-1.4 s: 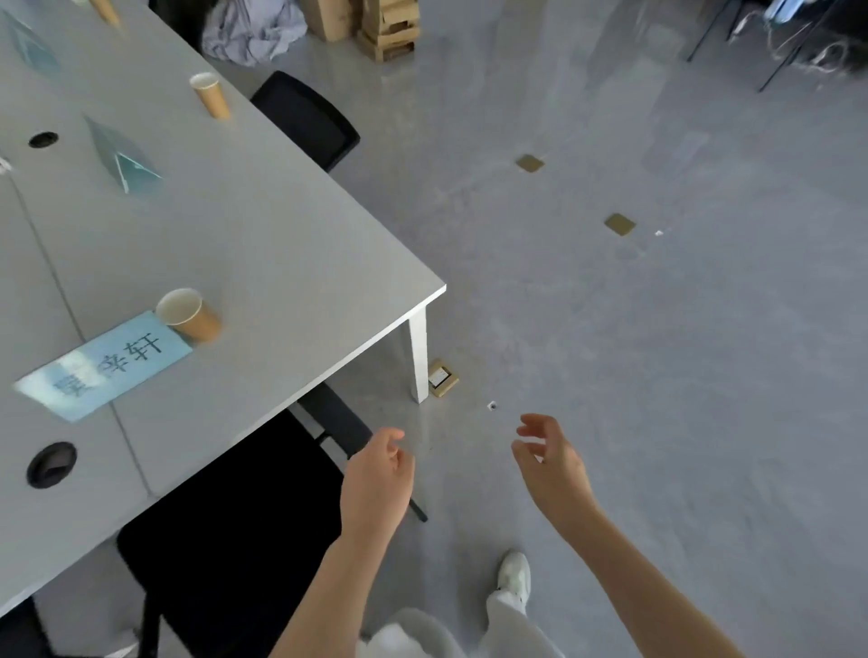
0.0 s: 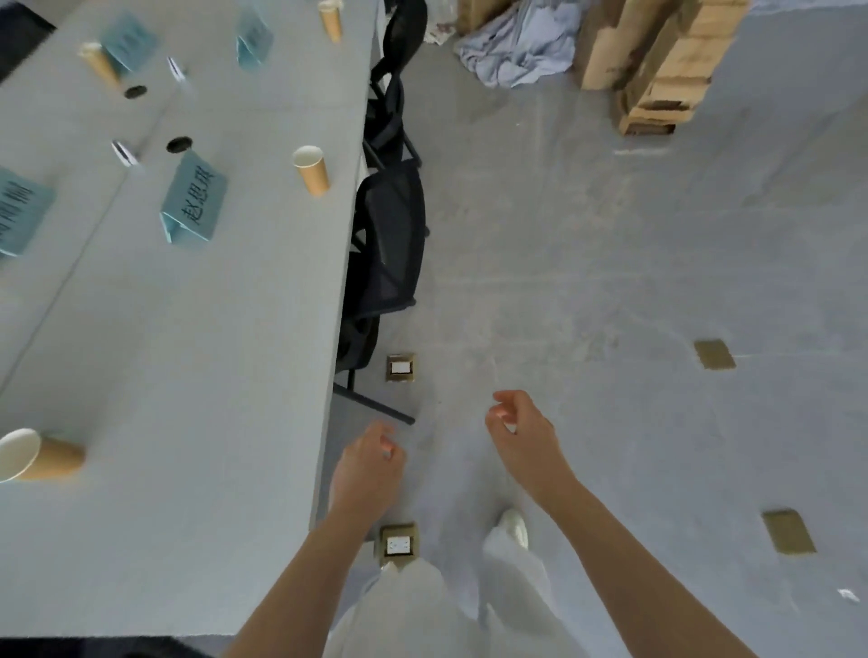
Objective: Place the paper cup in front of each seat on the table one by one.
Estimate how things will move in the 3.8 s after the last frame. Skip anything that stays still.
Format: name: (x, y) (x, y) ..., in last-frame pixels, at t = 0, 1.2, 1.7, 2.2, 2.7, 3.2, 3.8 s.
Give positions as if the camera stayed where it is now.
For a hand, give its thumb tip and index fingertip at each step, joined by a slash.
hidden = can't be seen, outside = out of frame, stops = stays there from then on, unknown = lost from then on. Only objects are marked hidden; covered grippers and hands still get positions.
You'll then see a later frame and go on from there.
brown paper cup: (312, 171) (312, 171) (312, 171) (307, 165) (247, 138) (205, 146) (204, 150)
left hand: (392, 439)/(395, 425) (334, 200)/(317, 200) (318, 201)/(286, 204) (309, 207)/(283, 210) (273, 194)/(246, 201) stops
right hand: (490, 412)/(492, 395) (360, 152)/(358, 142) (327, 165)/(309, 141) (314, 170)/(299, 152) (252, 145)/(242, 129) (210, 154)/(199, 136) (304, 142)/(292, 139)

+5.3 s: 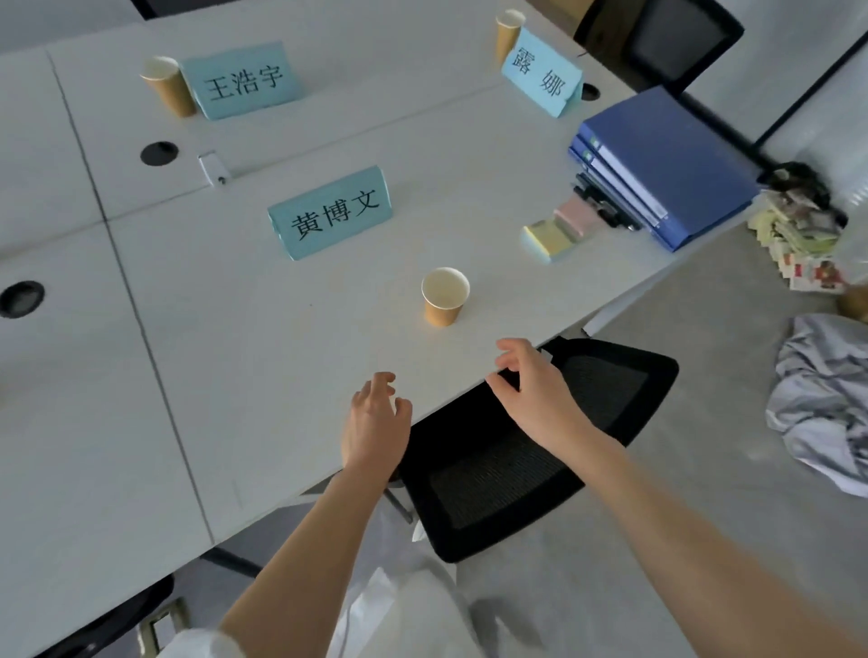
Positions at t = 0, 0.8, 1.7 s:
brown paper cup: (443, 296) (433, 305) (406, 184)
left hand: (397, 396)/(393, 375) (417, 328)/(377, 314) (395, 282)/(353, 294)
right hand: (490, 374)/(497, 340) (442, 309)/(438, 259) (400, 184)/(412, 151)

